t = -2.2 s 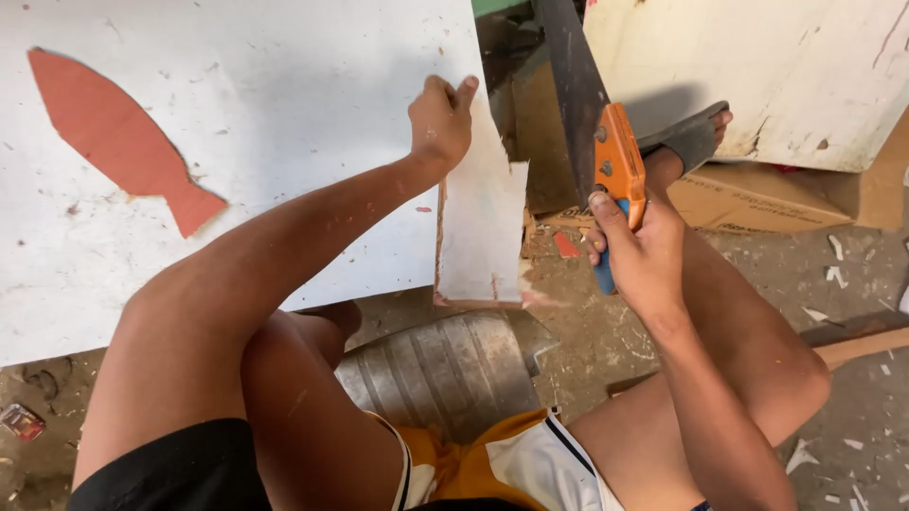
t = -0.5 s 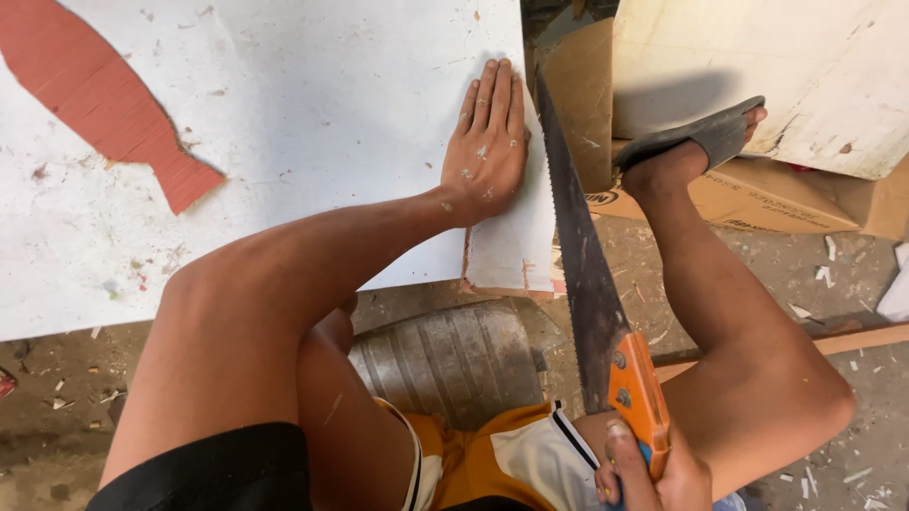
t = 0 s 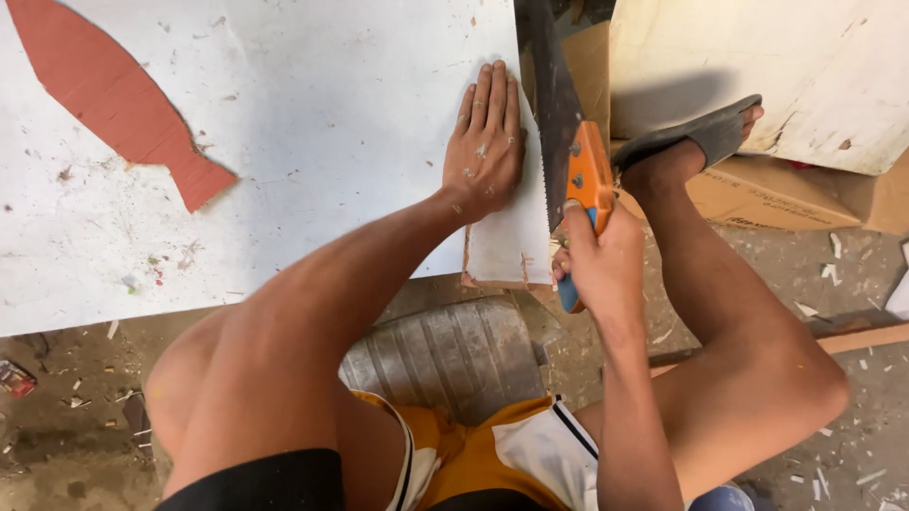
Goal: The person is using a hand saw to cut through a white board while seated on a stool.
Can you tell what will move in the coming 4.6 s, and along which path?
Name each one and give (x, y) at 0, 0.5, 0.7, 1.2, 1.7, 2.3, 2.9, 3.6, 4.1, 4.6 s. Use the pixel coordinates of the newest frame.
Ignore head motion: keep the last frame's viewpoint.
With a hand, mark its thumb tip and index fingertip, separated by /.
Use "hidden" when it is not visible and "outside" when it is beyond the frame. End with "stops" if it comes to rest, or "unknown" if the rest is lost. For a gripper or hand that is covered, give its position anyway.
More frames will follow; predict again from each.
hand saw with orange handle: (571, 149) (609, 269) (605, 272) (566, 143) (557, 109) (588, 225) (582, 154) (821, 199) (744, 178) (581, 193)
small white plywood board: (514, 202) (527, 186) (529, 180) (526, 183) (531, 184) (529, 187) (523, 179) (518, 212) (499, 194) (515, 189)
left hand: (505, 130)/(513, 76) (510, 114)/(500, 63) (502, 110)/(500, 61) (499, 114)/(501, 62) (511, 118)/(508, 63) (511, 117)/(512, 68) (510, 57)/(512, 73) outside/(572, 61) (552, 21)/(512, 90) (528, 56)/(498, 75)
right hand: (571, 207)/(577, 227) (640, 360)/(641, 378) (629, 361)/(630, 387) (580, 199)/(577, 223) (567, 146)/(567, 169) (600, 290)/(605, 372) (570, 240)/(571, 254) (759, 313)/(744, 342) (703, 285)/(692, 302) (590, 278)/(593, 286)

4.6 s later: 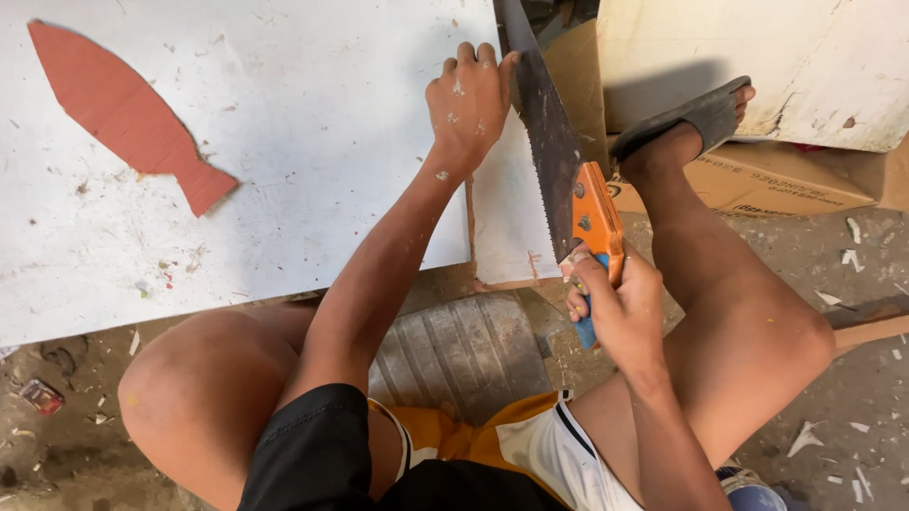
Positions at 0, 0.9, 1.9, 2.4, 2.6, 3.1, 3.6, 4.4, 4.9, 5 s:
hand saw with orange handle: (564, 177) (547, 186) (566, 228) (560, 231) (548, 187) (565, 249) (525, 87) (552, 110) (558, 122) (550, 107)
small white plywood board: (507, 185) (512, 184) (523, 172) (523, 179) (526, 177) (524, 180) (522, 174) (524, 174) (520, 168) (520, 163)
left hand: (511, 55)/(483, 75) (489, 76)/(461, 39) (492, 96)/(477, 55) (496, 91)/(476, 53) (492, 100)/(477, 58) (495, 92)/(473, 55) (497, 91)/(471, 52) (498, 90)/(471, 55) (496, 88)/(481, 52) (500, 91)/(498, 45)
right hand: (578, 261)/(582, 269) (559, 271)/(563, 286) (589, 313)/(603, 346) (573, 322)/(588, 365) (560, 255)/(573, 332) (585, 342)/(596, 384) (540, 119)/(547, 130) (569, 145)/(581, 150) (565, 197)/(579, 211) (562, 186)/(575, 199)

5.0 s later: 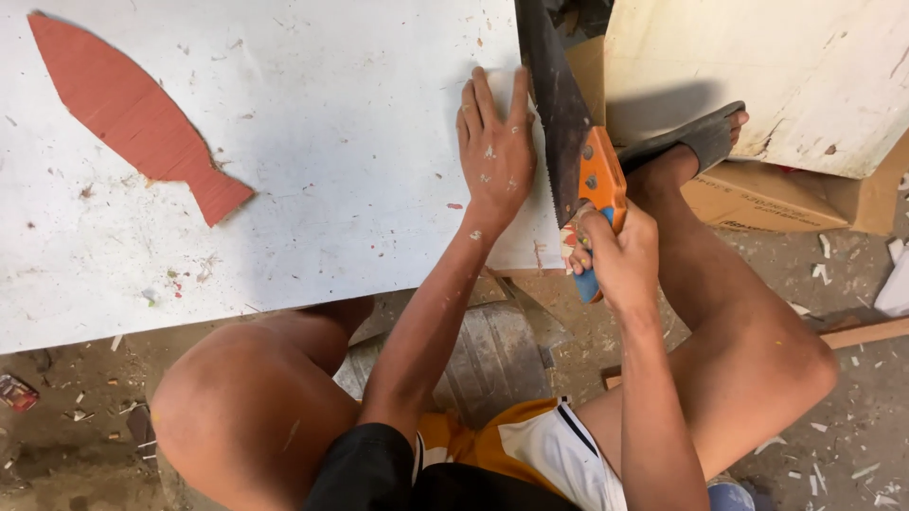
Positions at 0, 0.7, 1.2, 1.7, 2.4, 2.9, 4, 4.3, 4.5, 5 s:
hand saw with orange handle: (575, 142) (606, 270) (566, 146) (613, 283) (617, 297) (572, 134) (579, 141) (546, 133) (456, 171) (778, 133)
small white plywood board: (534, 185) (534, 181) (536, 182) (541, 177) (543, 181) (540, 176) (530, 158) (537, 91) (494, 98) (440, 184)
left hand: (517, 113)/(519, 70) (510, 136)/(510, 94) (513, 153)/(511, 98) (510, 137)/(511, 92) (513, 136)/(513, 92) (517, 142)/(510, 91) (519, 110)/(461, 76) (491, 28)/(459, 25) (398, 9)/outside (447, 66)/(475, 92)
right hand: (582, 217)/(596, 231) (629, 354)/(664, 402) (580, 207)/(583, 233) (643, 374)/(636, 384) (640, 387)/(655, 426) (588, 178)/(596, 198) (583, 230)/(587, 233) (545, 283)/(540, 270) (553, 354)/(568, 313) (718, 245)/(707, 255)

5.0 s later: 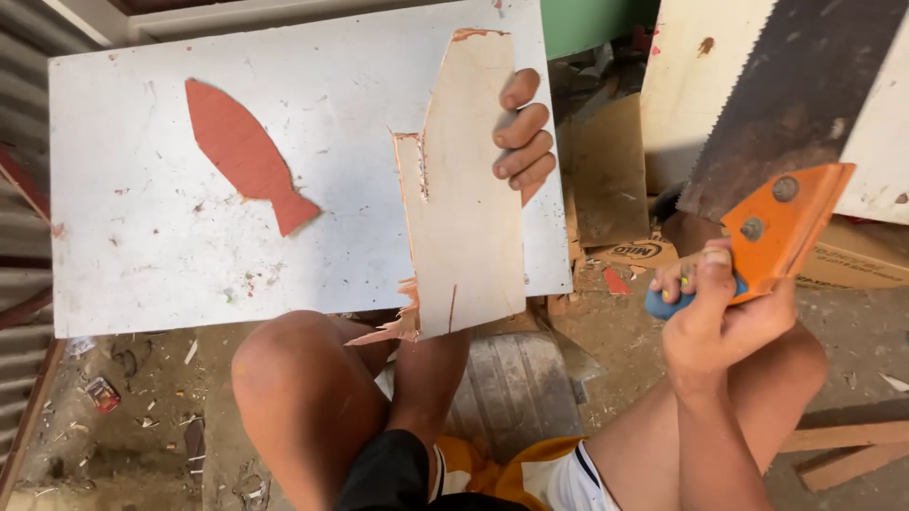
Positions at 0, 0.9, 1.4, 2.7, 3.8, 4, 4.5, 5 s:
hand saw with orange handle: (767, 149) (708, 152) (683, 157) (733, 176) (604, 202) (599, 201) (603, 214) (602, 250)
small white plywood board: (463, 192) (475, 196) (478, 198) (581, 251) (566, 191) (564, 188) stops
left hand: (472, 98)/(493, 116) (454, 169)/(473, 178) (466, 128)/(491, 138) (583, 289)/(574, 301) (544, 135)/(535, 98) stops
right hand: (721, 254)/(713, 266) (680, 254)/(675, 258) (666, 251)/(660, 273) (725, 253)/(722, 272) (607, 272)/(610, 287) (602, 290)/(611, 310) (604, 290)/(608, 309) (604, 349)/(614, 373)

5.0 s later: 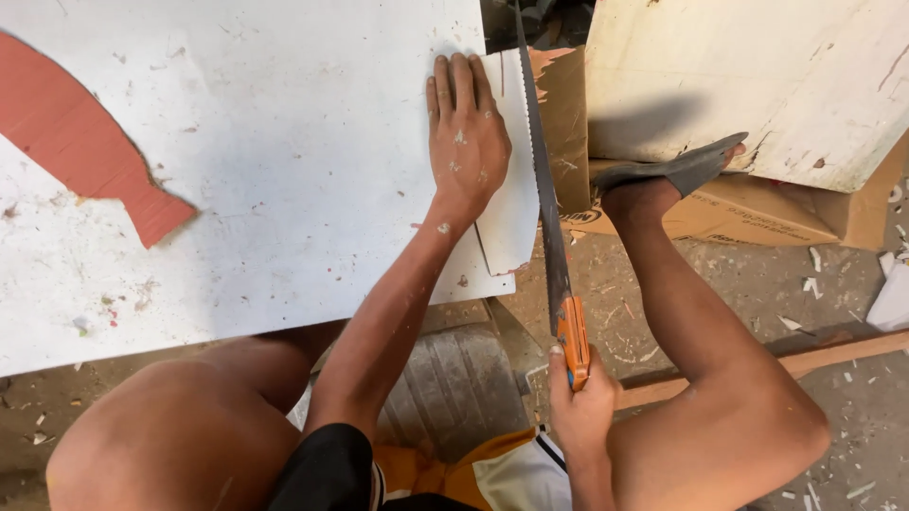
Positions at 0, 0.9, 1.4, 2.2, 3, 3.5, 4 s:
hand saw with orange handle: (554, 241) (542, 222) (547, 268) (556, 275) (553, 275) (545, 277) (539, 279)
small white plywood board: (508, 163) (506, 169) (508, 158) (514, 158) (513, 152) (490, 148) (490, 148)
left hand: (479, 107)/(471, 59) (479, 110)/(480, 61) (479, 105)/(481, 54) (491, 102)/(489, 52) (492, 93)/(487, 48) (442, 67)/(442, 66) (411, 134)/(403, 99)
right hand: (557, 352)/(568, 376) (539, 326)/(543, 349) (552, 390)/(561, 399) (564, 401)/(578, 414) (560, 399)/(568, 401) (550, 390)/(557, 406) (530, 393)/(551, 413)

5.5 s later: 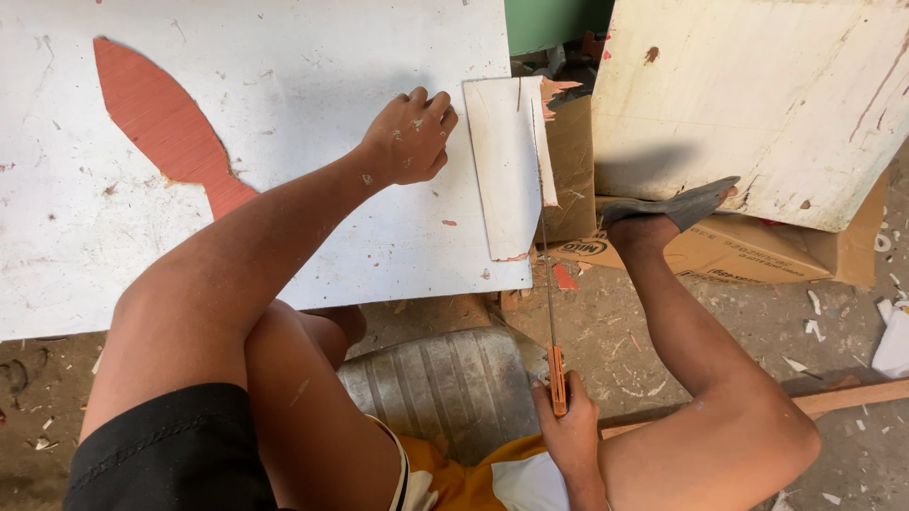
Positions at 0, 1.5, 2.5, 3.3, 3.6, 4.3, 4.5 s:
hand saw with orange handle: (547, 277) (550, 275) (553, 262) (550, 163) (550, 226) (552, 242) (545, 150)
left hand: (442, 143)/(437, 119) (444, 146)/(441, 123) (515, 92)/(506, 65) (488, 83)/(495, 61) stops
right hand: (537, 386)/(561, 405) (547, 384)/(556, 402) (558, 371)/(561, 388) (558, 246)/(587, 215) (551, 334)/(571, 298) (553, 353)/(569, 324) (544, 242)/(562, 207)

